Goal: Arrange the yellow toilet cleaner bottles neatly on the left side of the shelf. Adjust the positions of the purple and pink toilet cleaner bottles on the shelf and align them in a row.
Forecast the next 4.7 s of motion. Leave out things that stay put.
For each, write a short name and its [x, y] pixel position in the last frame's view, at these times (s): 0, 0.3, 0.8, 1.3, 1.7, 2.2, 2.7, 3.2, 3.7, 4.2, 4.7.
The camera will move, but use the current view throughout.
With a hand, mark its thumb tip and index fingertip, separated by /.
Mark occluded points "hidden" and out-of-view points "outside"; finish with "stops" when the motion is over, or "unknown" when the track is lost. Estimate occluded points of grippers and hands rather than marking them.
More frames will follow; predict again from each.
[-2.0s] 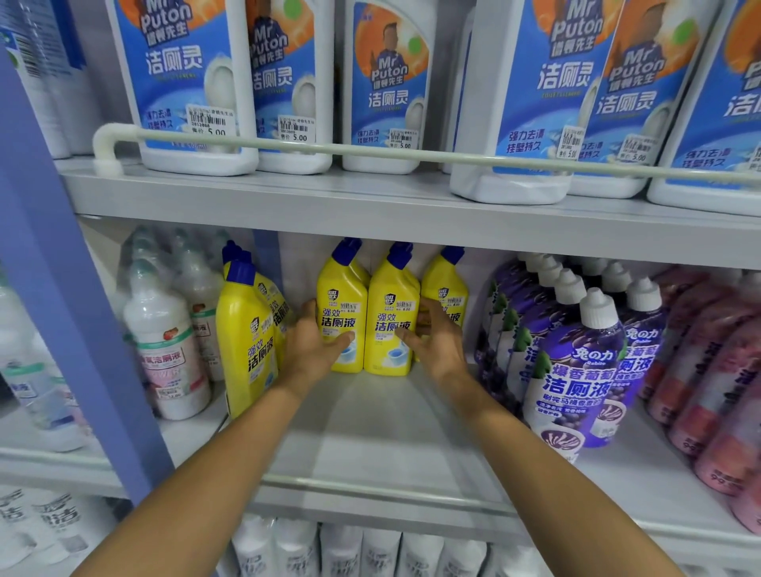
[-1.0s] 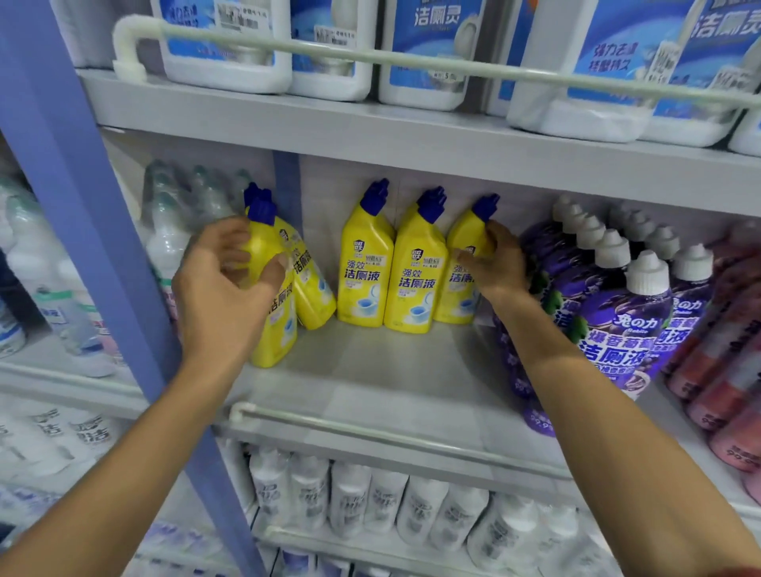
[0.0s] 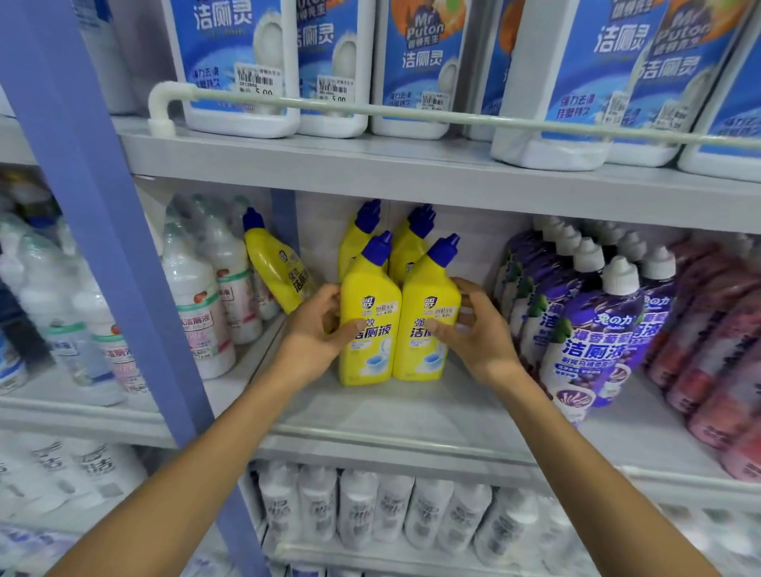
yellow toilet cleaner bottle: [427, 315] [417, 305] [410, 296] stops
yellow toilet cleaner bottle: [369, 316] [361, 301] [358, 291] [360, 292] [360, 292] [360, 292] [360, 292] [360, 292] hidden hidden hidden
yellow toilet cleaner bottle: [279, 269] [279, 269] [279, 269] [279, 269] [290, 281] [278, 316] [358, 307] stops
left hand: [362, 325]/[355, 301] [360, 304]/[353, 276] [352, 294]/[350, 262] [319, 295]/[307, 285] [309, 295]/[283, 288] [284, 334]/[263, 316] [345, 333]/[340, 300] [345, 328]/[336, 300] [350, 334]/[343, 311] [372, 386]/[353, 331] [605, 404]/[567, 328]
right hand: [428, 325]/[447, 290] [413, 311]/[438, 278] [406, 298]/[431, 266] [410, 300]/[431, 268] [411, 300]/[429, 266] [413, 301]/[430, 266] [417, 307]/[435, 267] [416, 304]/[434, 281] [420, 313]/[441, 286] [489, 391]/[493, 344] [739, 397]/[723, 338]

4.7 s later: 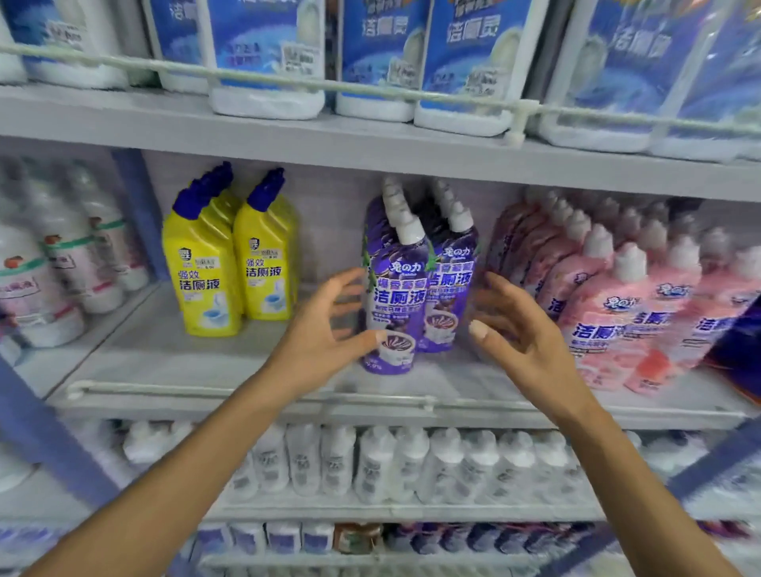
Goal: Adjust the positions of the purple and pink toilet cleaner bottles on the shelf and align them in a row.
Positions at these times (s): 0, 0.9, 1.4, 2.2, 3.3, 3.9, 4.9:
purple toilet cleaner bottle: [396, 299] [378, 296] [386, 300] [386, 298] stops
pink toilet cleaner bottle: [604, 321] [604, 321] [604, 321] [604, 321] [604, 321] [604, 321] [578, 331]
left hand: [385, 339]/[365, 276] [384, 312]/[363, 270] [391, 315]/[372, 272] [390, 315]/[366, 270] [389, 322]/[368, 281] [552, 372]/[521, 292] [621, 350]/[582, 301]
right hand: [474, 323]/[485, 277] [439, 278]/[468, 249] [440, 276]/[471, 248] [442, 281]/[469, 249] [455, 296]/[477, 254] [639, 374]/[644, 309] [712, 319]/[733, 285]

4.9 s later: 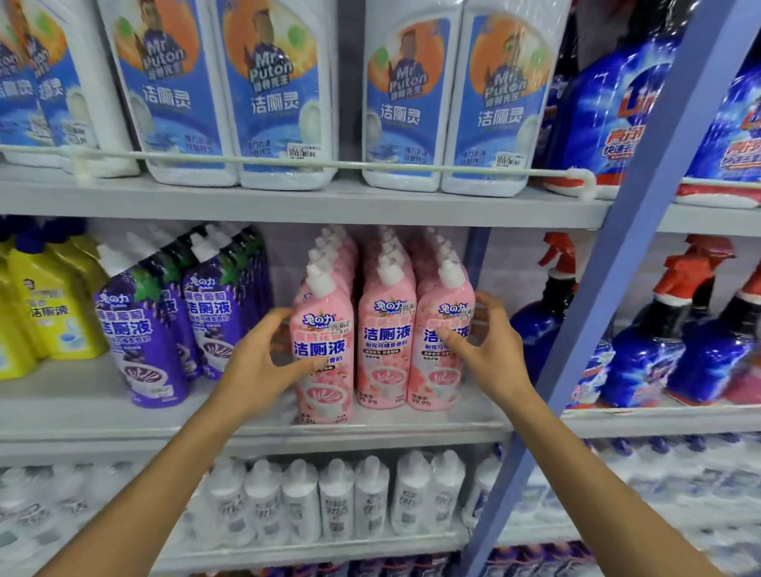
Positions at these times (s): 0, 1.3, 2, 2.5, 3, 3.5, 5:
left hand: [325, 365]/[308, 321] [321, 368]/[309, 309] [309, 298]/[310, 280] [317, 256]/[322, 246] [321, 255]/[331, 250] [330, 232]/[329, 235] [328, 228]/[337, 227]
right hand: [438, 330]/[468, 297] [447, 319]/[469, 294] [451, 279]/[456, 266] [453, 265]/[452, 253] [446, 260]/[446, 252] [445, 231]/[453, 233] [432, 231]/[427, 230]

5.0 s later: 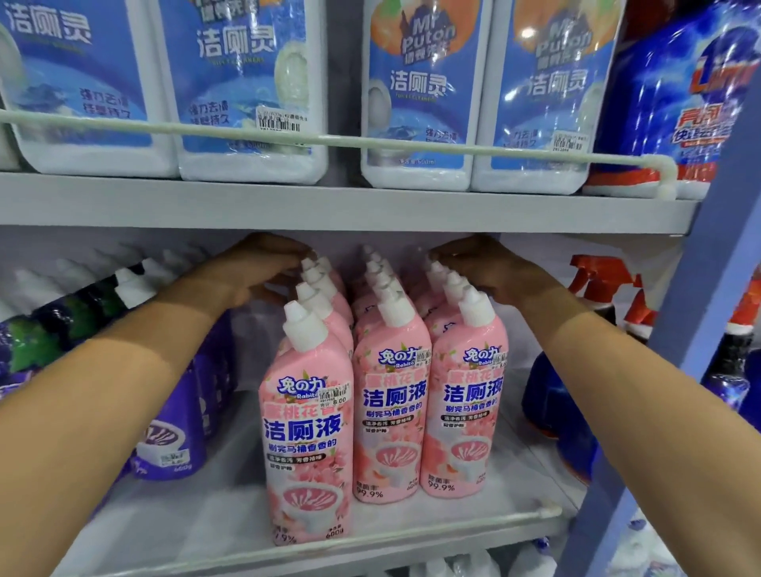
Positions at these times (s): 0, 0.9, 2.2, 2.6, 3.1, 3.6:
left hand: [307, 260]/[320, 258] [304, 260]/[321, 258] [316, 251]/[317, 261] [314, 249]/[316, 258] [309, 250]/[313, 259] [289, 393]/[291, 350]
right hand: [434, 260]/[428, 260] [433, 258]/[428, 259] [422, 249]/[422, 251] [425, 254]/[425, 256] [441, 246]/[439, 255] [486, 317]/[480, 300]

